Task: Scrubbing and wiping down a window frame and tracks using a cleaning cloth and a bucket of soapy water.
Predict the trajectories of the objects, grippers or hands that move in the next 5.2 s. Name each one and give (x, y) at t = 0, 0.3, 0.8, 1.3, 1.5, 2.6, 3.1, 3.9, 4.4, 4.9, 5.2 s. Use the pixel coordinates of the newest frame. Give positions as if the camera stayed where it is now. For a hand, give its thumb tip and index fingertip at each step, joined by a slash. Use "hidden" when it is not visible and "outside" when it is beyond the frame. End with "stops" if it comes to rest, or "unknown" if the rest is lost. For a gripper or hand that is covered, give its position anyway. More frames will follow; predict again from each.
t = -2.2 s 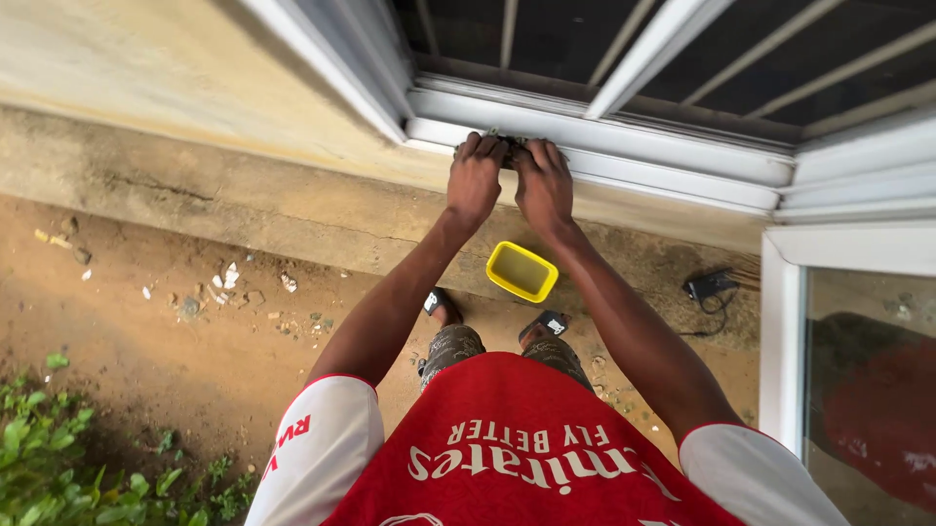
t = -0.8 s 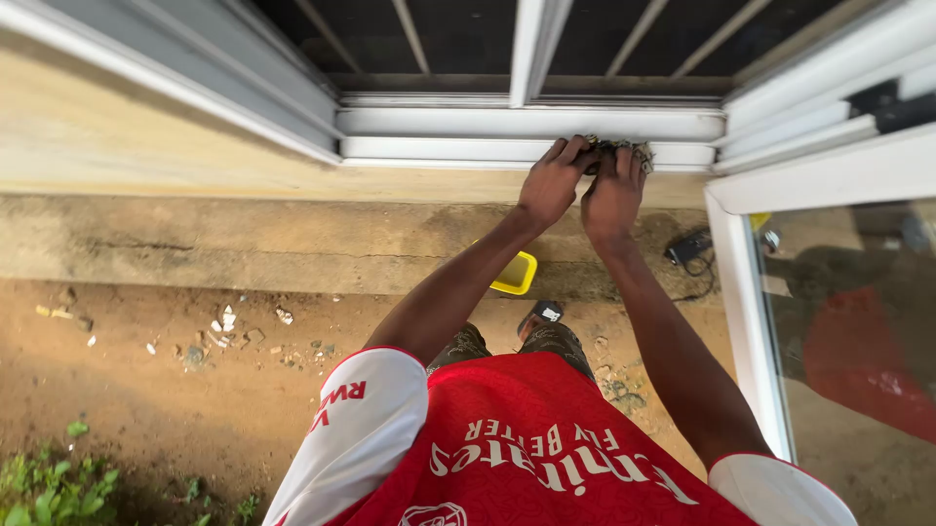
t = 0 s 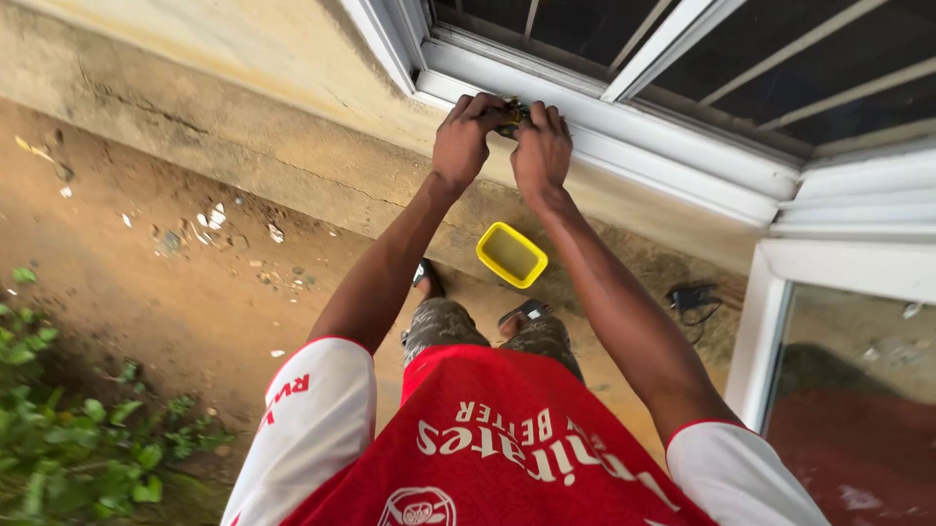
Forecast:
patterned yellow-green cleaning cloth: (512, 117) (504, 111) (462, 98) (450, 93) (475, 119) (539, 295) (527, 276) (528, 266) (534, 282) (542, 283) (544, 285)
left hand: (485, 131)/(509, 118) (490, 132)/(504, 110) (453, 117)/(464, 90) (435, 109)/(440, 85) (461, 147)/(464, 118) (516, 283)/(511, 273) (522, 287)/(526, 274) (528, 280)/(524, 264) (523, 288)/(532, 268) (534, 296)/(538, 270) (537, 297)/(542, 273)
right hand: (520, 138)/(520, 132) (520, 128)/(523, 122) (481, 114)/(475, 107) (467, 109)/(456, 95) (498, 132)/(489, 119) (552, 293)/(552, 286) (545, 290)/(544, 272) (531, 296)/(532, 282) (541, 288)/(537, 271) (542, 295)/(547, 277) (543, 298)/(552, 274)

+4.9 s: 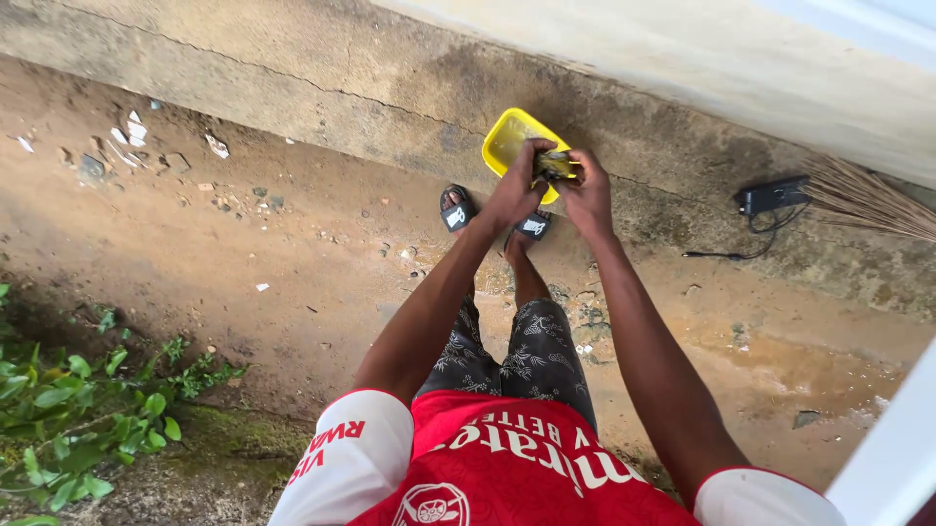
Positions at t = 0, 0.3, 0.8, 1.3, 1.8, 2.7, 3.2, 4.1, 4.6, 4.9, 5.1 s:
patterned yellow-green cleaning cloth: (554, 165) (558, 168) (544, 158) (537, 158) (563, 173) (573, 163) (579, 156) (587, 139) (591, 129) (602, 166) (611, 162)
left hand: (544, 185)/(549, 147) (548, 185)/(553, 150) (535, 167)/(540, 129) (556, 165)/(563, 162) (583, 197)/(586, 187) (586, 144)/(590, 131) (593, 184)/(589, 180) (573, 136)/(559, 134) (615, 163)/(609, 163) (618, 186)/(608, 175) (633, 186)/(622, 169)
right hand: (555, 182)/(561, 155) (556, 186)/(568, 151) (543, 177)/(556, 146) (550, 184)/(559, 146) (539, 117)/(524, 125) (523, 84)/(546, 94) (550, 90)/(523, 109) (517, 71)/(539, 83) (569, 62)/(518, 86) (580, 94)/(547, 115) (541, 106)/(555, 116)

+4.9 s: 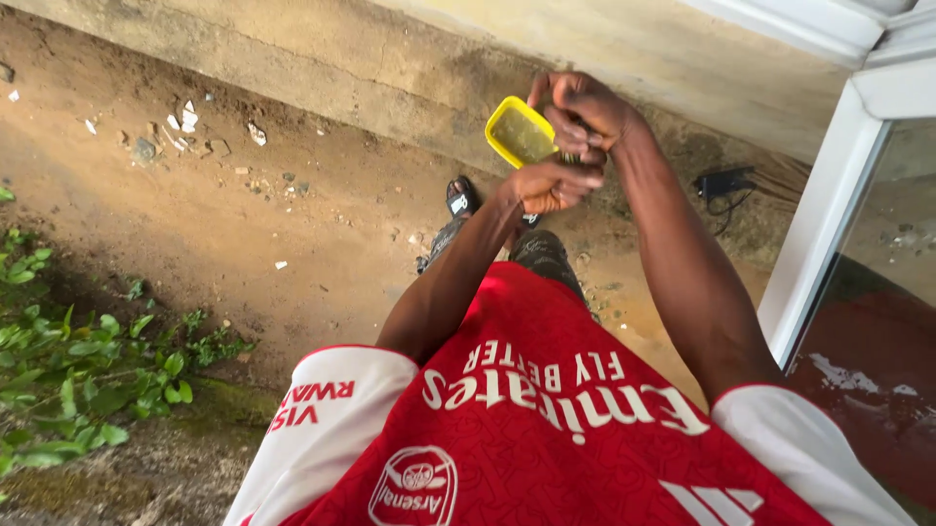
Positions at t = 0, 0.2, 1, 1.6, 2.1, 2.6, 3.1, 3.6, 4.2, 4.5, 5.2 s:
patterned yellow-green cleaning cloth: (581, 156) (589, 156) hidden hidden (552, 148) (554, 171) (557, 192) (588, 217) (594, 210) (580, 159) (468, 32)
yellow plastic tub: (521, 133) (521, 133) (521, 133) (521, 133) (521, 133) (502, 73) (527, 96) (603, 137) (601, 151) (594, 100) (594, 100)
left hand: (595, 177)/(586, 168) (608, 180)/(599, 165) (599, 140)/(597, 130) (589, 140)/(576, 144) (561, 166)/(547, 146) (495, 152)/(464, 137) (498, 135)/(489, 121) (575, 139)/(575, 119) (587, 159)/(585, 141) (578, 158)/(579, 149) outside/(469, 7)
right hand: (562, 89)/(535, 109) (530, 101)/(542, 112) (530, 91)/(557, 92) (534, 82)/(558, 89) (555, 88)/(558, 93) (546, 133)/(562, 116) (565, 155)/(565, 147) (609, 190)/(612, 186) (618, 177)/(624, 178) (607, 136)/(604, 126) (485, 34)/outside

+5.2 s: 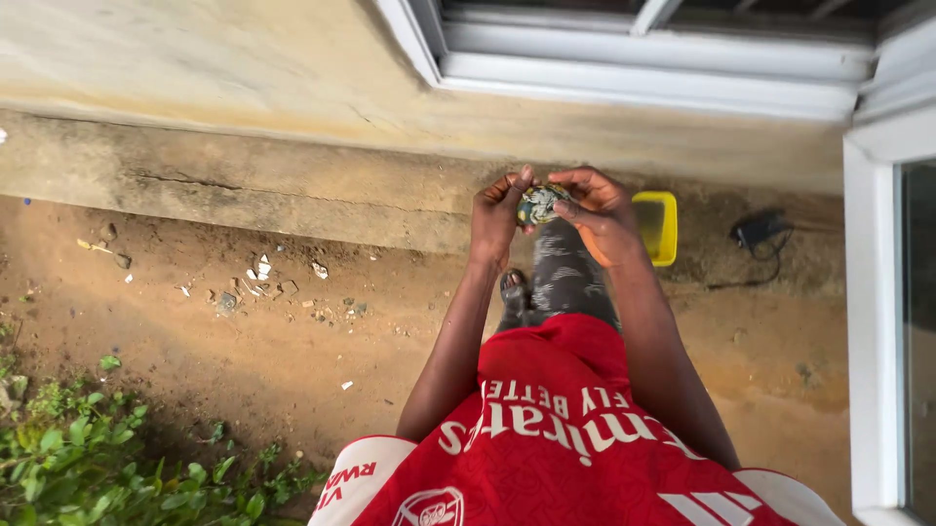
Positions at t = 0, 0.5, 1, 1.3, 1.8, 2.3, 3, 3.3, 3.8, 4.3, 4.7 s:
patterned yellow-green cleaning cloth: (543, 205) (484, 57) outside outside outside outside hidden hidden hidden hidden hidden
left hand: (527, 171)/(539, 185) (477, 80)/(463, 63) outside outside outside outside unknown
right hand: (559, 205)/(560, 176) (488, 76)/(489, 22) outside outside outside outside unknown

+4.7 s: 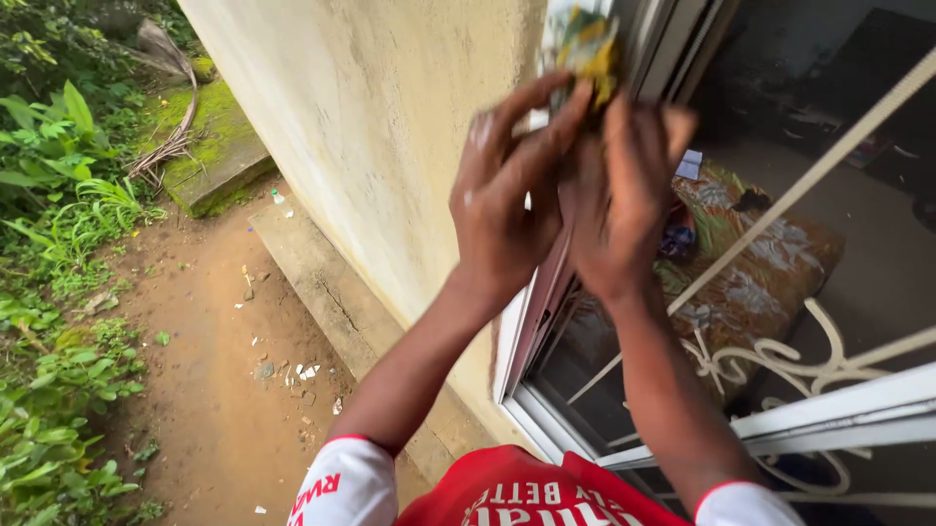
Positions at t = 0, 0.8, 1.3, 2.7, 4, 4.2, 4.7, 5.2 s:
patterned yellow-green cleaning cloth: (582, 51) outside (571, 109) (659, 145) (611, 259) (662, 171) (648, 201) (704, 106)
left hand: (558, 149)/(579, 98) (576, 114)/(593, 55) (536, 181)/(550, 137) (605, 222)/(631, 178) (575, 291)/(591, 275) (604, 254)/(633, 224) (604, 267)/(629, 243) (598, 253)/(634, 219)
right hand: (584, 145)/(617, 78) (631, 38)/outside (566, 148)/(600, 107) (651, 166)/(688, 148) (607, 271)/(634, 263) (656, 201)/(694, 186) (647, 222)/(675, 206) (673, 151)/(698, 112)

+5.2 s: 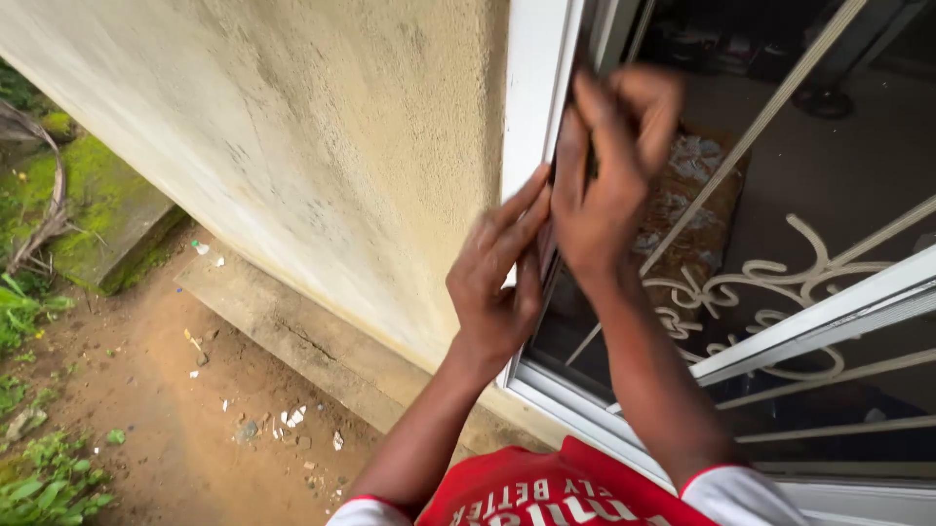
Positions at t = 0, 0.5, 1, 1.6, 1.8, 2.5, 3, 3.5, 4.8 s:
patterned yellow-green cleaning cloth: (585, 61) (591, 51) (597, 40) (546, 38) (536, 61) (507, 122) (507, 87) hidden (526, 210)
left hand: (528, 233)/(550, 193) (590, 210)/(563, 135) (616, 265)/(563, 186) (562, 265)/(525, 193) (536, 261)/(509, 185) (507, 278)/(500, 221) (491, 286)/(490, 241) (507, 275)/(502, 243) (525, 267)/(509, 229)
right hand: (569, 113)/(581, 70) (609, 47)/(612, 4) (582, 139)/(597, 81) (555, 118)/(541, 57) (549, 113)/(526, 42) (523, 176)/(502, 145) (516, 152)/(500, 109) (506, 116)/(485, 80) (548, 219)/(560, 185)

